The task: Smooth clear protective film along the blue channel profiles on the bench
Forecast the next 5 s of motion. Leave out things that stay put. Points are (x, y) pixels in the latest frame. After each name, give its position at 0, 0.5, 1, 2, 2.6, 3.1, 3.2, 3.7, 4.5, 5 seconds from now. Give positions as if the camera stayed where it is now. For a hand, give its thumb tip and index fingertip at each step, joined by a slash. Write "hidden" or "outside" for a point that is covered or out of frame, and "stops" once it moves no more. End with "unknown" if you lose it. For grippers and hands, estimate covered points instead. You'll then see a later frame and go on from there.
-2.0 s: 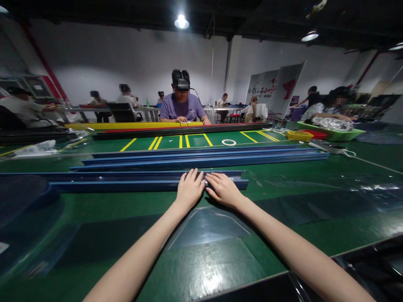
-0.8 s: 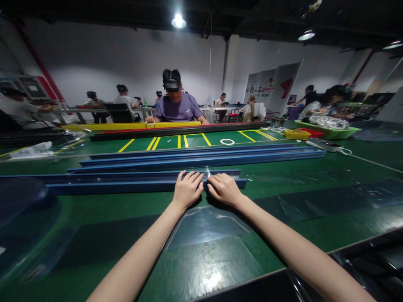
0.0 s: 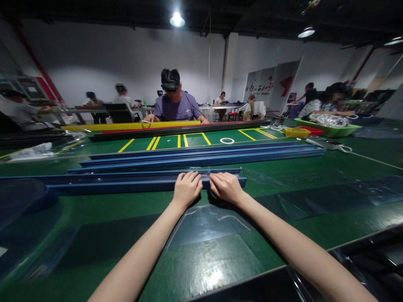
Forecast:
right hand: (211, 182)/(211, 183) (209, 186)/(208, 184) (216, 178)/(221, 182) (217, 175)/(222, 181) (217, 176)/(220, 180) (218, 176)/(221, 180) (216, 178)/(219, 181) stops

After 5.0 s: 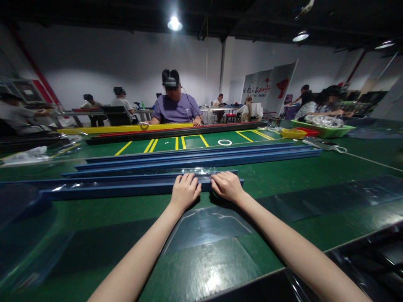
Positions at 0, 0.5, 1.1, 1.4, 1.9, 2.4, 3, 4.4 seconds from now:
left hand: (200, 183)/(198, 183) (198, 182)/(195, 181) (200, 185)/(199, 178) (205, 190)/(208, 182) (205, 190)/(208, 180) (203, 188)/(206, 181) (202, 185)/(202, 180) (202, 186)/(199, 183)
right hand: (213, 181)/(214, 183) (214, 179)/(215, 181) (241, 158)/(237, 162) (244, 158)/(242, 165) (239, 170)/(243, 178) (238, 174)/(244, 180) (240, 174)/(242, 177) (237, 178)/(240, 179)

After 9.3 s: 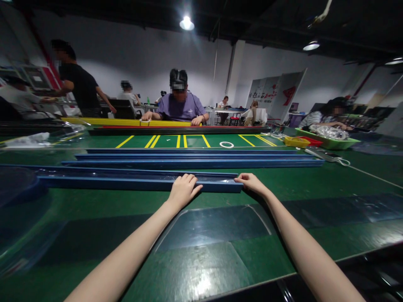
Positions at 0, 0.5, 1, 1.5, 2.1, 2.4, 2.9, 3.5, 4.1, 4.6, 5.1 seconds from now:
long blue channel profile: (140, 180) (140, 180) (141, 181) (143, 182) (144, 181) (144, 181) (143, 182) (141, 181) (143, 181) (147, 181) (158, 181)
clear protective film strip: (147, 178) (147, 177) (148, 178) (150, 179) (150, 178) (151, 179) (149, 179) (148, 179) (149, 178) (153, 179) (163, 178)
left hand: (202, 186)/(197, 183) (202, 186)/(196, 183) (202, 186)/(198, 181) (202, 186)/(197, 182) (202, 186)/(195, 185) (202, 186)/(195, 185) (202, 185)/(197, 184) (202, 185)/(195, 183) (197, 180)/(194, 184) (194, 179)/(192, 183) (193, 179)/(191, 183)
right hand: (235, 180)/(239, 184) (235, 180)/(239, 184) (235, 180)/(239, 184) (235, 179)/(239, 184) (235, 180)/(239, 184) (235, 179)/(239, 184) (235, 180)/(239, 184) (244, 168)/(246, 174) (203, 173)/(205, 174) (204, 176)/(205, 176) (219, 175)/(218, 175)

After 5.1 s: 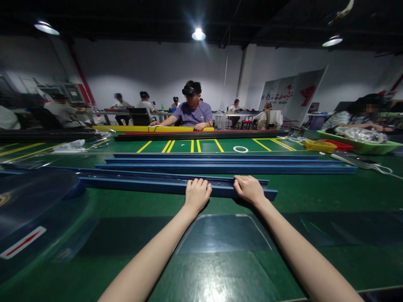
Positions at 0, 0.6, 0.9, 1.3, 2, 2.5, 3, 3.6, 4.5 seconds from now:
long blue channel profile: (176, 185) (179, 185) (180, 184) (179, 185) (180, 185) (181, 185) (188, 185) (192, 186) (192, 186)
clear protective film strip: (180, 182) (183, 183) (184, 182) (183, 182) (184, 182) (185, 183) (191, 183) (195, 183) (196, 183)
left hand: (210, 185)/(207, 188) (211, 186)/(208, 190) (213, 187)/(208, 190) (215, 190)/(207, 190) stops
right hand: (236, 181)/(234, 181) (236, 178)/(235, 179) (230, 181)/(229, 179) (231, 181)/(229, 179) (220, 193)/(218, 188) (227, 180)/(227, 179) (243, 181)/(241, 181) (247, 176)/(248, 180) (233, 180)/(235, 186)

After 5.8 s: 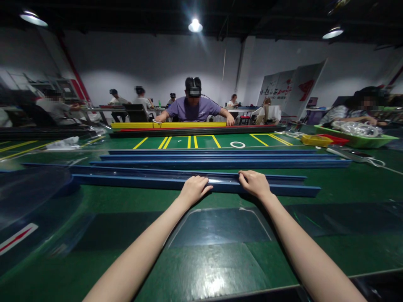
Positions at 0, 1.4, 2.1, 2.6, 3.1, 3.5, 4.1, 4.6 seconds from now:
long blue channel profile: (194, 183) (193, 182) (201, 183) (207, 183) (209, 182) (218, 183) stops
clear protective film strip: (198, 180) (197, 179) (205, 180) (210, 180) (212, 181) (220, 181) stops
right hand: (240, 175)/(238, 176) (220, 177)/(221, 178) (237, 174)/(236, 175) (229, 172)/(226, 169) (221, 175)/(222, 178) (236, 176)/(235, 177) (238, 175)/(239, 177) (228, 176)/(229, 178)

